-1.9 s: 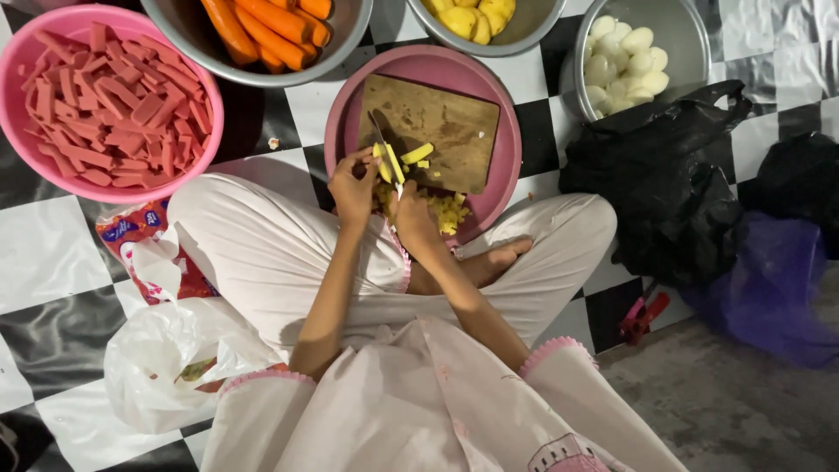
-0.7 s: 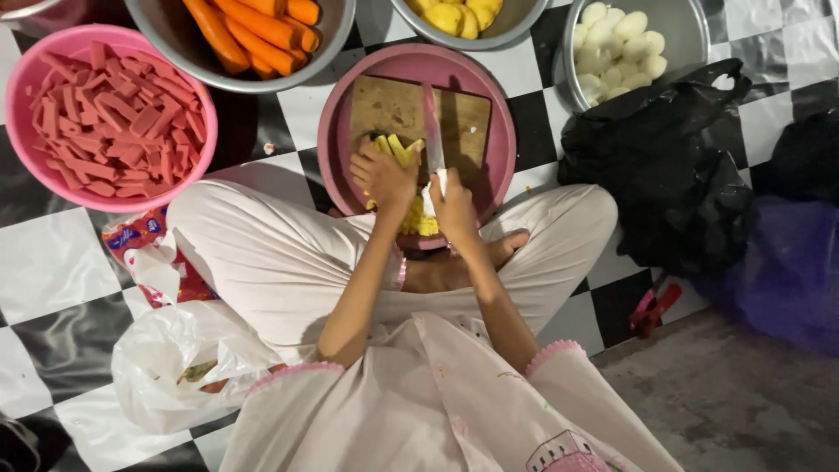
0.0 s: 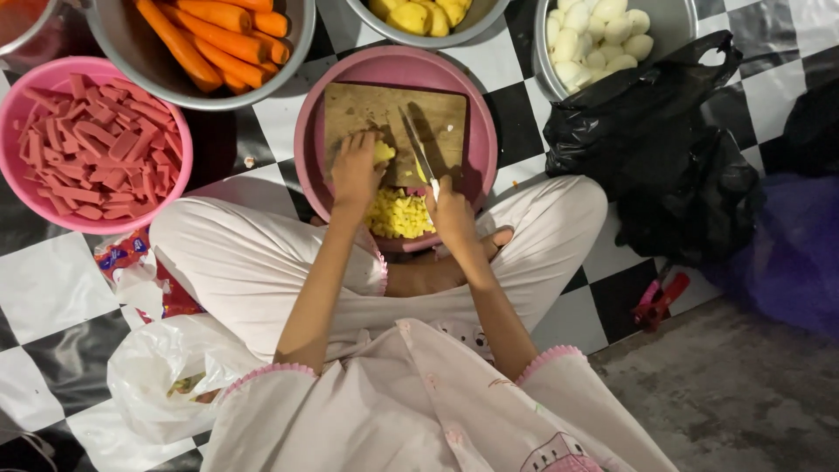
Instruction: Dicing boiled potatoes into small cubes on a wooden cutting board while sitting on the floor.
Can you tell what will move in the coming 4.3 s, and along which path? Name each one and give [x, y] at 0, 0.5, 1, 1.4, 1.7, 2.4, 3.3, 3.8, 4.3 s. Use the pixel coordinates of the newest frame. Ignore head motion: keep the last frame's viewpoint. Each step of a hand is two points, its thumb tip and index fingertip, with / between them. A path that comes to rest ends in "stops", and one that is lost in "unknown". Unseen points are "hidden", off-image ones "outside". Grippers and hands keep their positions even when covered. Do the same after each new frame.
kitchen knife with white-wrapped handle: [426, 169] [455, 151] [468, 159] [430, 159] [399, 169] [388, 178] [379, 176] stops
left hand: [384, 164]/[375, 140] [419, 151]/[415, 140] [383, 144]/[385, 132] [375, 179]/[366, 136] [368, 178]/[358, 148] stops
right hand: [427, 191]/[442, 186] [447, 176]/[460, 173] [461, 180]/[476, 173] [426, 187]/[438, 182] [401, 195]/[417, 185] [394, 201]/[408, 193] [381, 201]/[400, 192] [378, 199]/[394, 195] [375, 199]/[391, 197]

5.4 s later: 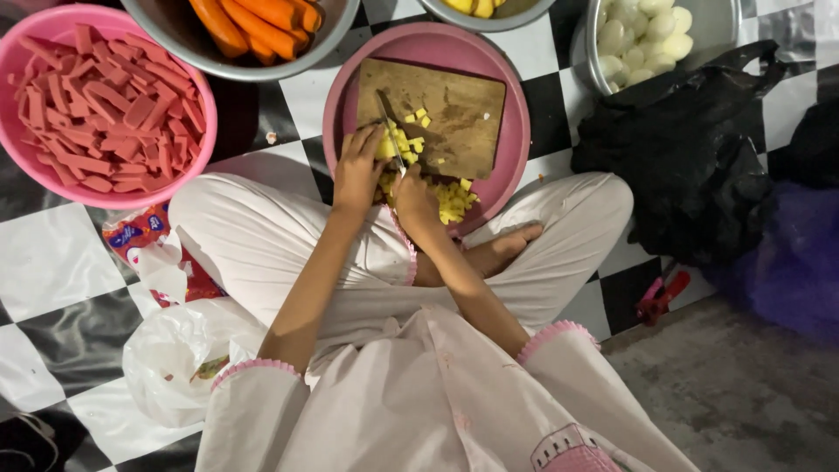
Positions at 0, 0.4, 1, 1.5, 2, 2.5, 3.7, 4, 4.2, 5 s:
left hand: [388, 161]/[381, 129] [390, 160]/[378, 131] [389, 163]/[372, 137] [389, 162]/[377, 143] [384, 167]/[377, 142] [381, 159]/[368, 134] [378, 160]/[368, 138] [376, 157]/[369, 146] [366, 155]/[358, 151] [365, 156]/[365, 152]

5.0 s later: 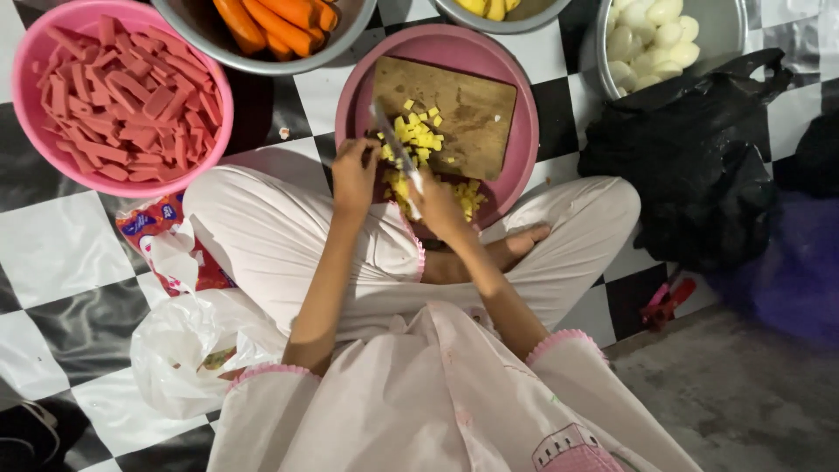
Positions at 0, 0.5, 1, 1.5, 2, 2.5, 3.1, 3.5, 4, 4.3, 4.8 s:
kitchen knife with white-wrapped handle: [405, 163] [518, 162] [533, 163] [498, 175] [503, 174] [498, 190] [539, 165] [533, 151] [459, 162] [454, 168] [443, 157]
bunch of cut yellow potato pieces: [413, 135] [455, 150] [461, 187] hidden hidden hidden hidden hidden hidden hidden hidden
peeled yellow potato: hidden hidden hidden hidden hidden hidden outside [461, 95] [425, 144] stops
left hand: [377, 151]/[377, 147] [460, 161]/[462, 138] [487, 171]/[488, 134] [503, 216]/[505, 169] [505, 207]/[509, 190] [517, 198]/[519, 185] [462, 31]/outside [458, 118]/[466, 78] [426, 134]/[414, 125] [423, 135]/[413, 127] [426, 140]/[418, 131]
right hand: [407, 184]/[419, 171] [510, 184]/[521, 173] [521, 184]/[530, 174] [491, 206]/[503, 194] [516, 194]/[525, 187] [499, 202]/[510, 197] [534, 184]/[544, 173] [525, 173]/[537, 166] [463, 186]/[474, 172] [461, 191]/[468, 180] [451, 181]/[458, 171]

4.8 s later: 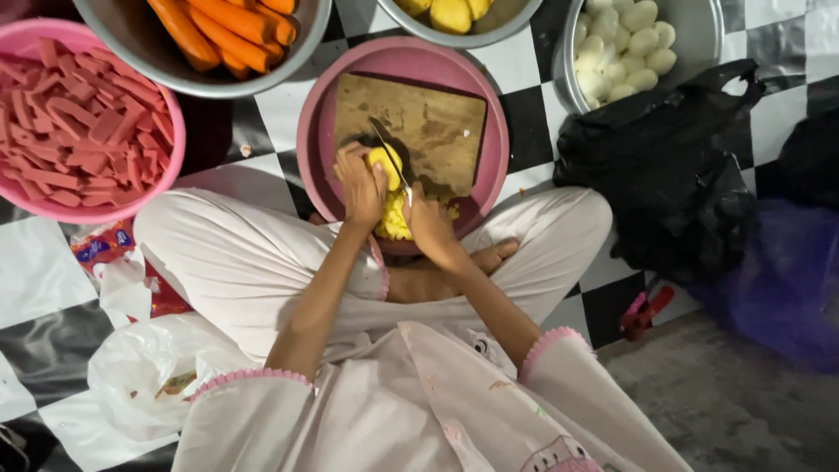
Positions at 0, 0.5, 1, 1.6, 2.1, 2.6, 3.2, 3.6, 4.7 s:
right hand: [408, 202]/[416, 190] [408, 207]/[420, 198] [402, 207]/[416, 192] [398, 201]/[410, 190] [397, 208]/[412, 194] [391, 198]/[400, 202] [399, 196]/[409, 179] [402, 189]/[418, 175] [401, 208]/[416, 202]

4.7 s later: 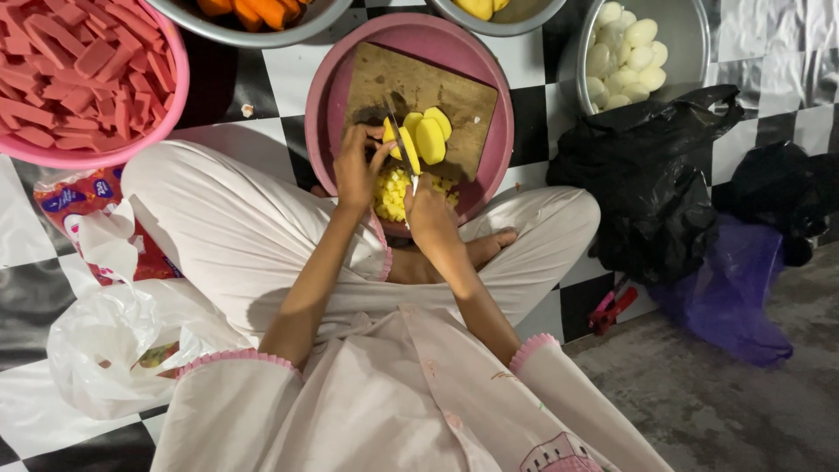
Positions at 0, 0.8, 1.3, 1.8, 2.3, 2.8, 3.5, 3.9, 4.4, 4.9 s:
kitchen knife with white-wrapped handle: [408, 163] [398, 148] [413, 149] [434, 159] [394, 161] [393, 167] [400, 171] [409, 163] [394, 161] [391, 159]
peeled yellow potato: [409, 142] [407, 133] [401, 133] [402, 133] [408, 139] [412, 141] [401, 139] [392, 137] stops
left hand: [394, 143]/[380, 134] [395, 142]/[379, 138] [404, 146]/[381, 133] [364, 126]/[354, 125] [374, 147]/[371, 142] [382, 143]/[361, 142] [368, 153]/[351, 149] [350, 134]/[345, 136] [352, 136]/[338, 123] [361, 143]/[342, 131]
right hand: [410, 188]/[422, 185] [401, 175]/[414, 173] [411, 170]/[418, 170] [427, 184]/[438, 176] [400, 172]/[390, 183] [396, 178]/[392, 195] [413, 176]/[396, 201] [408, 174]/[404, 191] [398, 181]/[408, 170] [395, 186]/[403, 176]

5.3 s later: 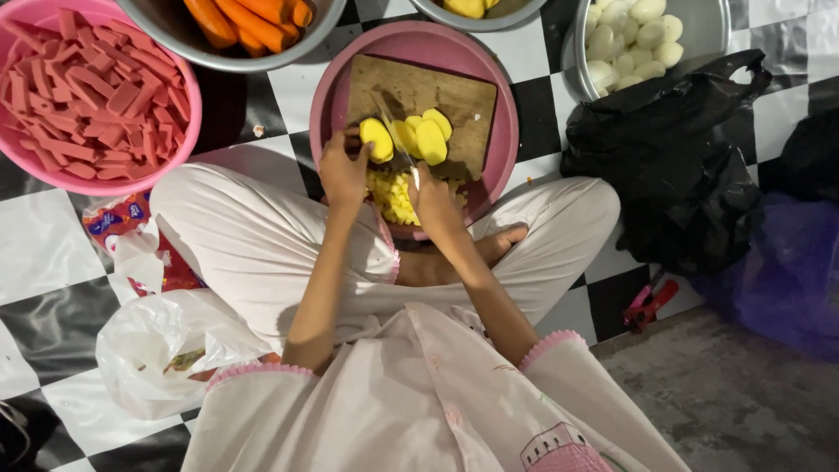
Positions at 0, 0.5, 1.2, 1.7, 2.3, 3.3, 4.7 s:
kitchen knife with white-wrapped handle: [405, 155] [395, 152] [389, 154] [387, 145] [380, 151] [382, 150] [405, 143]
left hand: [371, 145]/[353, 137] [372, 144]/[361, 141] [372, 142]/[360, 141] [371, 142]/[359, 141] [367, 140]/[355, 139] [369, 141]/[364, 148] [373, 133]/[355, 115]
right hand: [411, 181]/[420, 168] [400, 175]/[409, 169] [393, 172]/[405, 163] [388, 169]/[402, 162] [382, 168]/[394, 166] [378, 174]/[387, 177] [402, 160]/[418, 148]

